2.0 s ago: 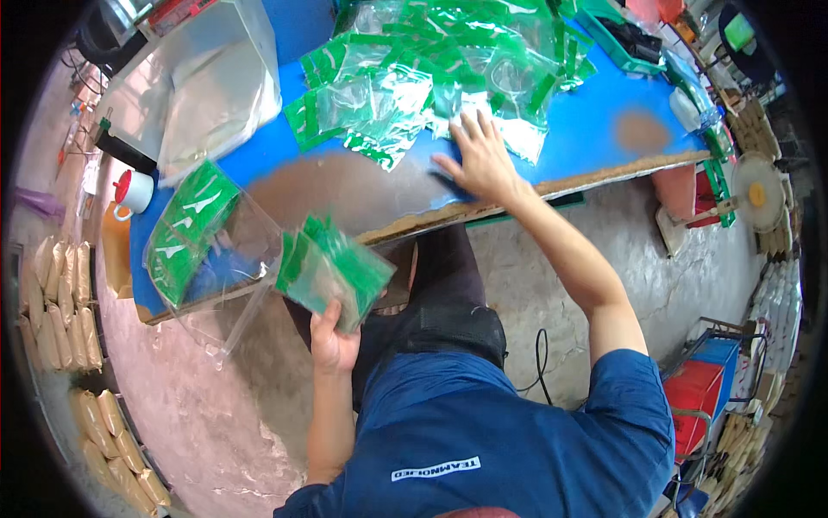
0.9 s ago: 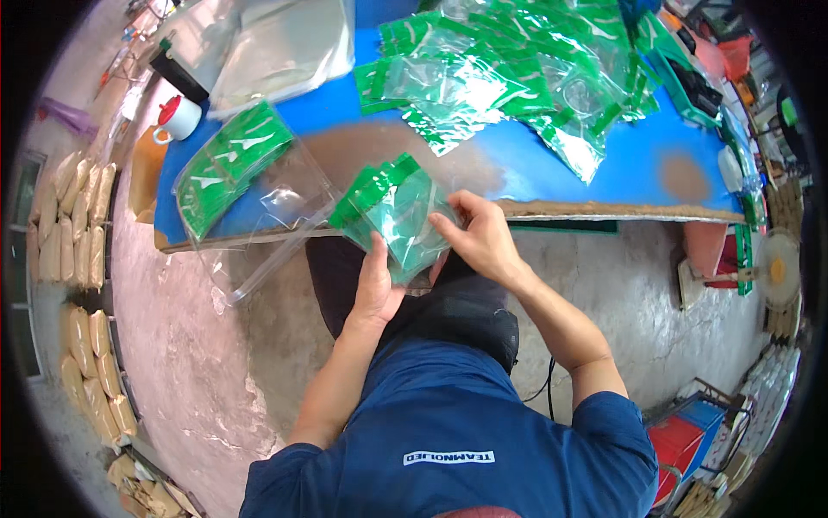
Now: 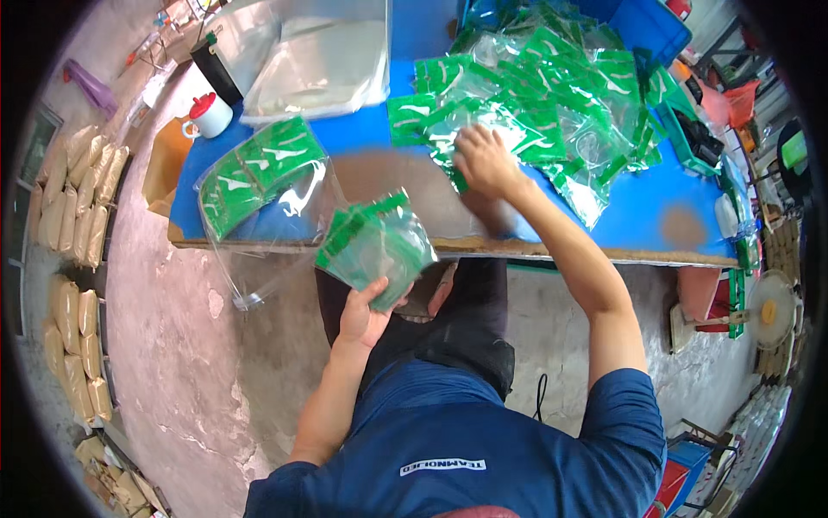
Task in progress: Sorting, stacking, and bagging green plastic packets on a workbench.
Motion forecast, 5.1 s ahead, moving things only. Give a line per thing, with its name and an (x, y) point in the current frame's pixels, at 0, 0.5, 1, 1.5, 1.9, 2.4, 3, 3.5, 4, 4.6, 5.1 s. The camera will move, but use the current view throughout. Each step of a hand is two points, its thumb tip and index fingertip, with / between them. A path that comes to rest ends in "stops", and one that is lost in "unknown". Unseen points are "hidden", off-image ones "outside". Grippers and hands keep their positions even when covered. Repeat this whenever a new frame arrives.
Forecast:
stack of green and clear packets: (375, 249) (386, 255) (384, 261) (377, 268) (385, 256) (374, 253) (374, 263) (372, 256) (373, 256) (334, 268) (375, 264)
green plastic packet: (410, 119) (410, 119) (410, 119) (410, 119) (410, 119) (410, 119) (410, 119) (410, 119) (410, 119) (424, 218) hidden
left hand: (382, 282)/(387, 259) (389, 287)/(394, 263) (385, 290)/(397, 263) (371, 301)/(379, 271) (371, 292)/(380, 266) (365, 291)/(376, 263) (365, 304)/(378, 272) (373, 295)/(373, 263) (376, 293)/(379, 262) (329, 308)/(354, 259) (353, 300)/(369, 270)
right hand: (455, 159)/(452, 141) (485, 165)/(481, 150) (462, 200)/(458, 175) (455, 250)/(460, 197) (427, 213)/(431, 194) (454, 205)/(462, 175) (426, 238)/(423, 215) (417, 220)/(421, 217) (401, 188)/(405, 193) (431, 244)/(421, 217) (448, 206)/(464, 157)

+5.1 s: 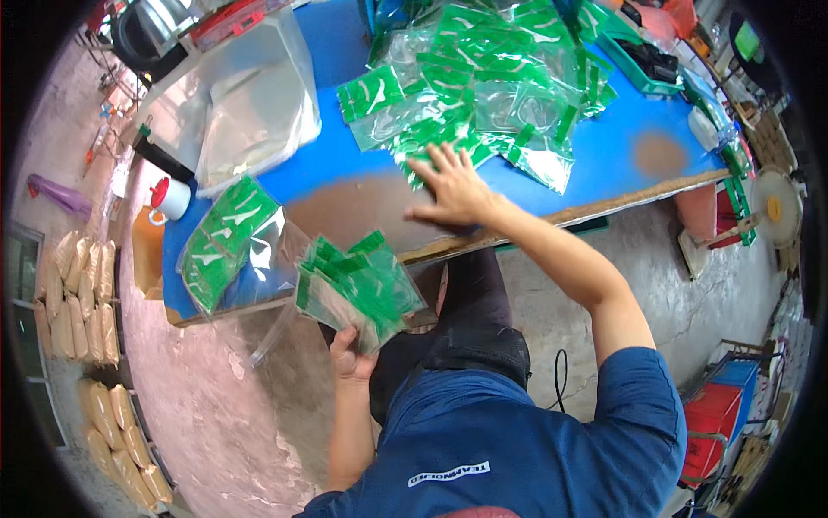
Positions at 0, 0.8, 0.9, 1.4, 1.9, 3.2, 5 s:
stack of green and clear packets: (358, 289) (348, 280) (348, 281) (345, 287) (353, 294) (373, 204) (377, 176)
left hand: (347, 330)/(355, 296) (349, 317)/(355, 280) (351, 321)/(356, 283) (346, 326)/(345, 294) (354, 335)/(351, 300) (380, 242)/(349, 194) (381, 222)/(322, 191)
right hand: (412, 212)/(415, 158) (381, 202)/(386, 215) (366, 150)/(371, 137) (379, 86)/(383, 97) (352, 153)/(385, 112) (399, 246)/(404, 169) (383, 224)/(383, 181)

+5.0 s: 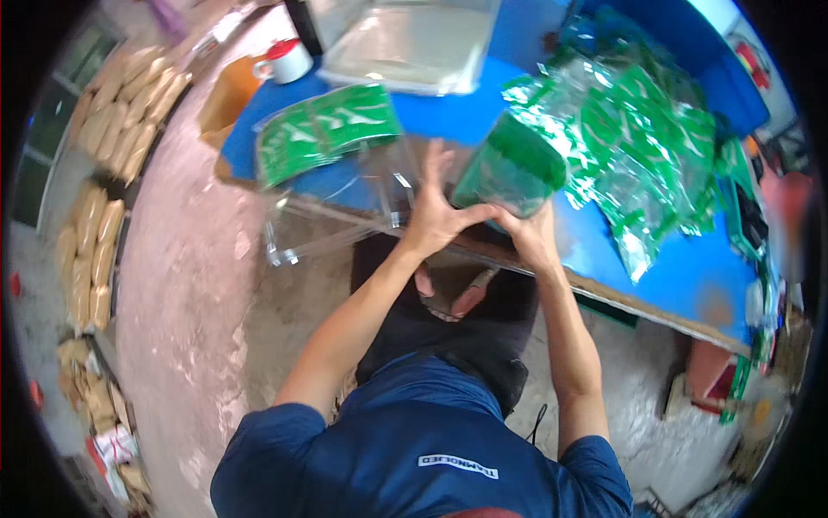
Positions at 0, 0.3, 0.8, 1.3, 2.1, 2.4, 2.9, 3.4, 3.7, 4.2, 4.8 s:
stack of green and clear packets: (510, 168) (517, 174) (505, 196) (505, 233) (451, 276) (447, 264) (367, 207) (347, 175) (374, 159) hidden hidden
large clear bag of green packets: (333, 149) (333, 149) (333, 149) (333, 149) (333, 149) (333, 149) (362, 130) (376, 146) (358, 158) (363, 172) (356, 158)
left hand: (491, 210)/(451, 148) (512, 220)/(509, 185) (483, 230)/(475, 156) (492, 268)/(491, 183) (427, 249)/(406, 213) (326, 225)/(340, 183) (345, 143)/(344, 132) (368, 115)/(368, 108) (387, 109)/(381, 104) (388, 114)/(394, 110) (309, 112)/(328, 115)
right hand: (489, 212)/(507, 175) (513, 199)/(507, 178) (503, 234)/(535, 173) (509, 268)/(520, 194) (438, 293)/(454, 233) (450, 251)/(452, 225) (360, 188)/(356, 185) (327, 112)/(319, 132) (405, 124)/(359, 128) (379, 144)/(381, 141) (397, 118)/(376, 126)

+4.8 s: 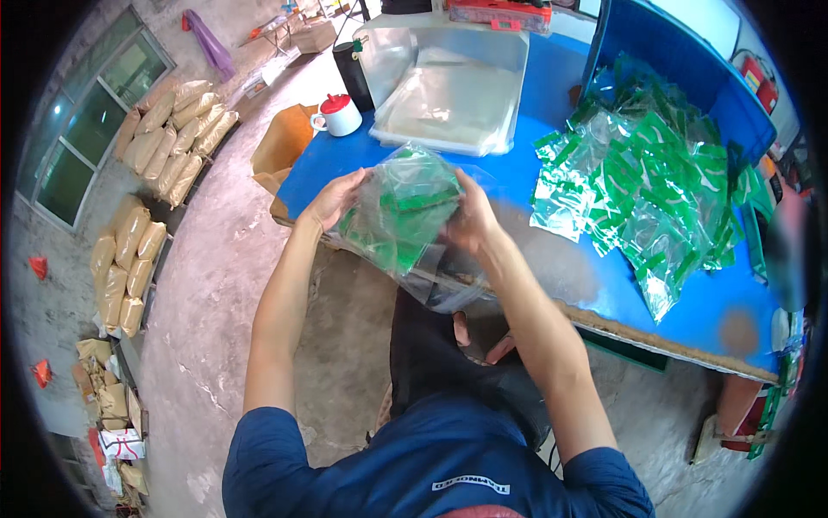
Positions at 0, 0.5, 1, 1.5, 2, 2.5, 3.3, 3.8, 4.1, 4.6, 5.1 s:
large clear bag of green packets: (404, 211) (427, 215) (439, 206) (451, 216) (458, 223) (459, 221) (459, 221) (449, 219) (464, 217) stops
left hand: (363, 166)/(379, 170) (388, 169)/(401, 167) (398, 205)/(399, 182) (424, 218)/(415, 193) (435, 163)/(437, 133) (442, 117)/(466, 97) (418, 112)/(434, 94) (438, 160)/(443, 157) (452, 157)/(465, 159) (425, 225)/(424, 195) (441, 227)/(434, 197)
right hand: (442, 176)/(423, 183) (448, 187)/(443, 190) (450, 227)/(463, 207) (466, 242)/(473, 232) (487, 239)/(480, 241) (497, 242)/(488, 243) (507, 228)/(501, 228) (497, 195)/(497, 199) (510, 183)/(510, 191) (501, 220)/(502, 234) (472, 225)/(460, 228)

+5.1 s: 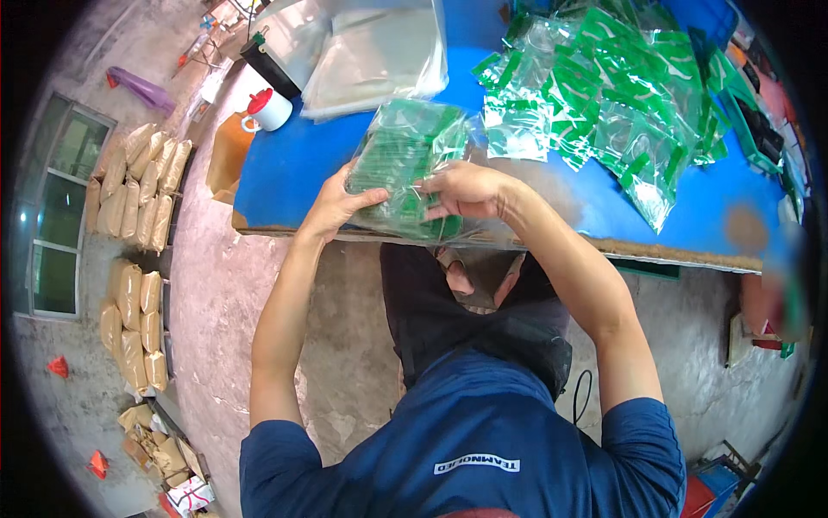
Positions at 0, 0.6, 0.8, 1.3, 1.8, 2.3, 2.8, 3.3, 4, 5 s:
large clear bag of green packets: (411, 168) (422, 173) (421, 177) (429, 179) (417, 176) (328, 171) stops
stack of green and clear packets: hidden hidden hidden hidden hidden hidden (437, 227) (442, 230) (485, 250) (445, 254)
left hand: (388, 189)/(377, 159) (382, 185)/(371, 169) (385, 187)/(377, 178) (404, 163)/(386, 115) (404, 219)/(413, 160) (402, 239)/(407, 240) (448, 243)/(455, 239) (447, 248)/(449, 240) (474, 276)/(469, 257) (452, 268)/(455, 252)
right hand: (418, 176)/(410, 183) (472, 195)/(476, 212) (438, 225)/(448, 236) (426, 242)/(419, 255) (561, 147)/(580, 110) (503, 161)/(530, 112) (490, 201)/(485, 175) (498, 252)/(496, 200) (483, 191)/(487, 188) (496, 237)/(487, 224)

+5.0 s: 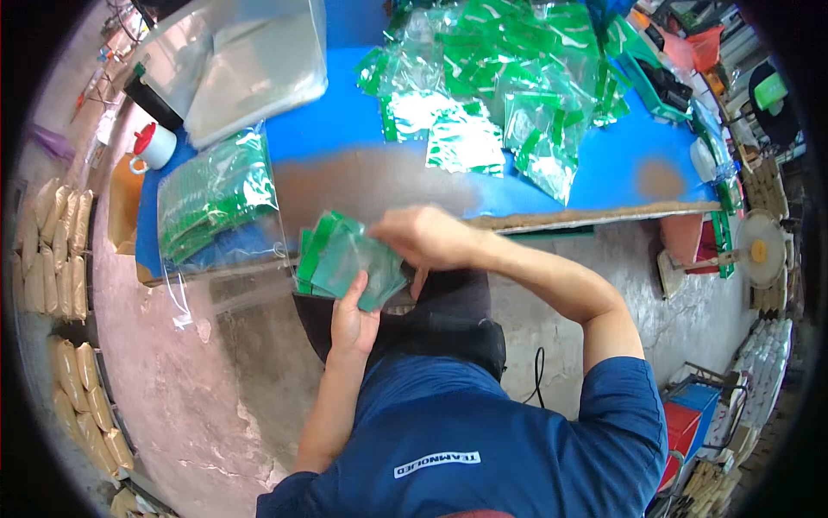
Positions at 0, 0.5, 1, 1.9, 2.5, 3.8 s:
stack of green and clear packets: (349, 262) (362, 241) (348, 257) (426, 334) (383, 239) (359, 251)
green plastic packet: (464, 142) (464, 142) (438, 197) hidden hidden hidden
left hand: (359, 274)/(360, 257) (358, 260)/(364, 243) (341, 274)/(348, 259) (408, 327)/(418, 306) (374, 268)/(387, 253) (359, 274)/(365, 254)
right hand: (395, 233)/(385, 223) (414, 218)/(411, 203) (438, 211)/(457, 164) (449, 294)/(441, 285) (442, 239)/(426, 222) (494, 150)/(518, 125)

